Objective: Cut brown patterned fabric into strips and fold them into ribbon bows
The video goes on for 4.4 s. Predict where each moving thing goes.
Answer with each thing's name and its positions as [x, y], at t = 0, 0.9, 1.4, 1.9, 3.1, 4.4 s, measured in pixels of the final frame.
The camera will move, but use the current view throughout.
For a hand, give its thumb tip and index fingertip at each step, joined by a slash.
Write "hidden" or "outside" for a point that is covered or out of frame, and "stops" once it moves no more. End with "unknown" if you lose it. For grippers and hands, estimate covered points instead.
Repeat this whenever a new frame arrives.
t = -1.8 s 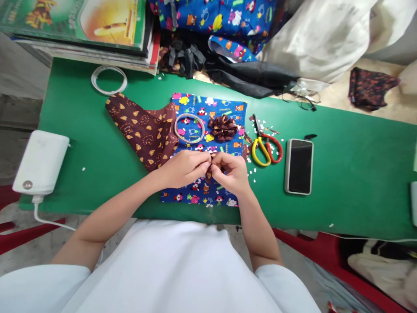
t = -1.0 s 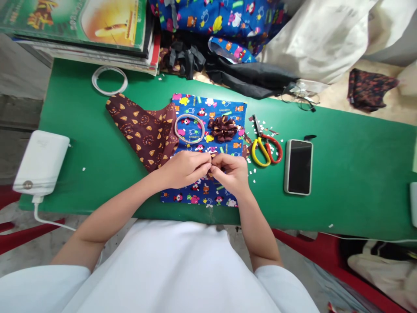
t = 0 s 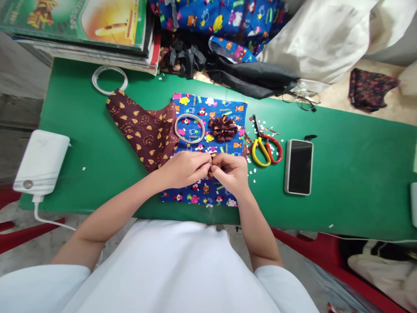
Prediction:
left hand: [208, 165]/[203, 170] [206, 166]/[200, 170] [207, 166]/[201, 172] [205, 161]/[200, 166] [212, 171]/[216, 171] [213, 158]/[206, 159]
right hand: [212, 166]/[215, 172] [211, 166]/[215, 171] [212, 167]/[215, 171] [215, 163]/[216, 168] [216, 158]/[217, 163] [213, 157]/[213, 156]

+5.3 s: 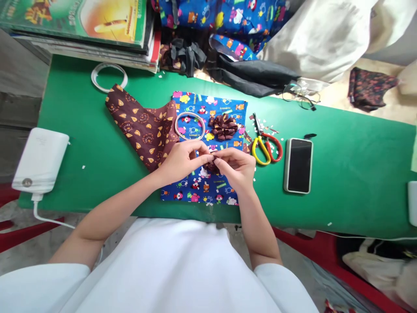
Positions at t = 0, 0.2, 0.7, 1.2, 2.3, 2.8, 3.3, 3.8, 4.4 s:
small brown patterned fabric strip: [214, 156] [214, 156] [213, 155] [215, 155] [209, 149] [203, 148] [199, 150] stops
left hand: [214, 157]/[208, 158] [213, 155]/[207, 158] [212, 157]/[209, 161] [216, 159]/[207, 160] [211, 153]/[199, 154] [205, 151]/[194, 153] [200, 153]/[190, 155] stops
right hand: [214, 157]/[212, 156] [214, 158]/[213, 156] [213, 155]/[217, 160] [227, 154]/[227, 147] [297, 183]/[311, 176] [298, 183]/[312, 176] [302, 184]/[312, 176] [297, 184]/[312, 176] [298, 183]/[311, 176]

